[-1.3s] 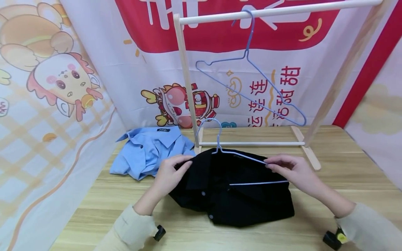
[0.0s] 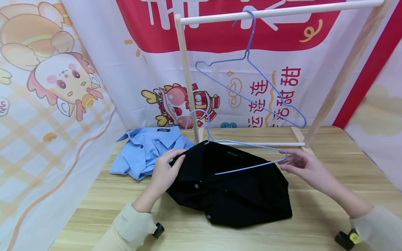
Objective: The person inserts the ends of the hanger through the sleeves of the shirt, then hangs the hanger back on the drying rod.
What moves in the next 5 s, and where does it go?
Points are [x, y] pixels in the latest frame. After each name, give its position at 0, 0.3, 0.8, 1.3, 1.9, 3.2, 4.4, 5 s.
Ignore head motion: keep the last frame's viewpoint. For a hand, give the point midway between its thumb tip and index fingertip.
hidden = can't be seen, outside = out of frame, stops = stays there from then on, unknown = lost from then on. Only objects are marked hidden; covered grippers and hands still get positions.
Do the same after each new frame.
black button-up shirt: [230, 187] [230, 187] [230, 187] [231, 185] [232, 183] [239, 180] [235, 181] [234, 182]
blue wire hanger: [210, 141] [209, 141] [210, 145] [211, 143] [213, 144] [222, 153] [217, 145] [215, 140]
left hand: [184, 153] [183, 154] [183, 158] [183, 156] [183, 154] [190, 161] [187, 156] [189, 154]
right hand: [277, 160] [268, 175] [273, 174] [283, 160] [282, 153] [285, 145] [270, 144] [257, 159]

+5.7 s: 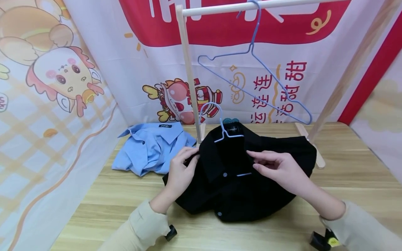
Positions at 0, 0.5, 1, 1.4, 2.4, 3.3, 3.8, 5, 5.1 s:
black button-up shirt: [239, 180] [237, 177] [237, 177] [238, 177] [237, 178] [239, 176] [243, 174] [247, 172] [248, 172]
blue wire hanger: [225, 135] [222, 137] [221, 138] [223, 140] [229, 143] [246, 134] [258, 133] [253, 123] [255, 124]
left hand: [198, 152] [194, 152] [193, 152] [195, 154] [198, 157] [184, 149] [184, 148] [177, 141] [178, 142]
right hand: [248, 159] [264, 152] [277, 145] [273, 148] [266, 149] [283, 147] [298, 146] [306, 151] [307, 151]

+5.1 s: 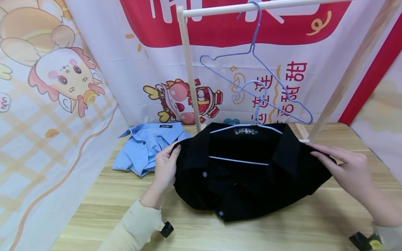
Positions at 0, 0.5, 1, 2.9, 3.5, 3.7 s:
black button-up shirt: [249, 172] [262, 172] [282, 175] [306, 164] [307, 149] [309, 145]
blue wire hanger: [256, 124] [277, 125] [315, 129] [350, 104] [362, 87] [367, 82]
left hand: [179, 142] [192, 145] [210, 153] [235, 143] [237, 134] [238, 137]
right hand: [308, 151] [329, 147] [366, 148] [401, 136] [393, 132] [396, 130]

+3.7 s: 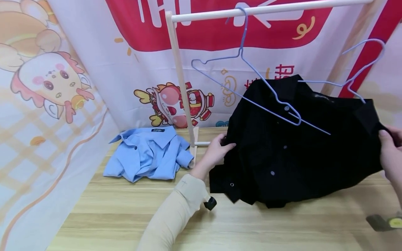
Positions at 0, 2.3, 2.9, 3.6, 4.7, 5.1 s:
black button-up shirt: [298, 144] [308, 126] stops
blue wire hanger: [349, 84] [325, 45] [322, 47] stops
left hand: [230, 139] [252, 143] [251, 146] [249, 145] [236, 145] [212, 142]
right hand: [377, 128] [380, 73] [374, 75] [381, 72] [307, 126] [263, 138]

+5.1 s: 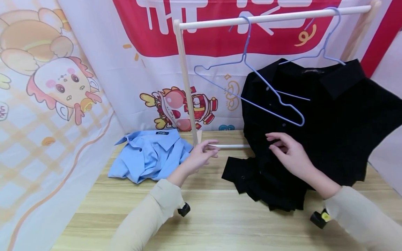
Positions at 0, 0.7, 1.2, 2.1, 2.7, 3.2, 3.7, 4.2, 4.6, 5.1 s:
light blue button-up shirt: [151, 155] [151, 155] [151, 155] [151, 155] [157, 154] [157, 155] [157, 158] [156, 163] stops
left hand: [215, 145] [186, 144] [158, 140] [126, 138] [131, 147] [133, 151] [134, 155] [134, 161] [131, 160] [126, 158]
right hand: [266, 140] [220, 154] [201, 153] [182, 150] [179, 151] [173, 158] [174, 161] [175, 165] [178, 160] [179, 157]

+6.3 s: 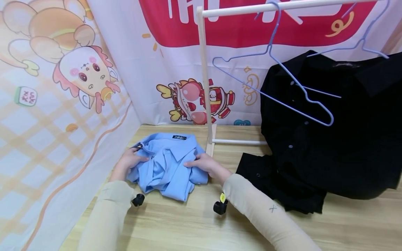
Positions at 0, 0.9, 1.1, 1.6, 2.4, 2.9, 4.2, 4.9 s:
light blue button-up shirt: [167, 166] [167, 168] [167, 168] [169, 170] [182, 169] [194, 172] [236, 177] [235, 174]
left hand: [141, 154] [141, 157] [141, 157] [141, 158] [156, 157] [166, 156] [204, 162] [203, 155]
right hand: [186, 162] [185, 163] [186, 163] [187, 164] [200, 160] [210, 163] [253, 165] [257, 162]

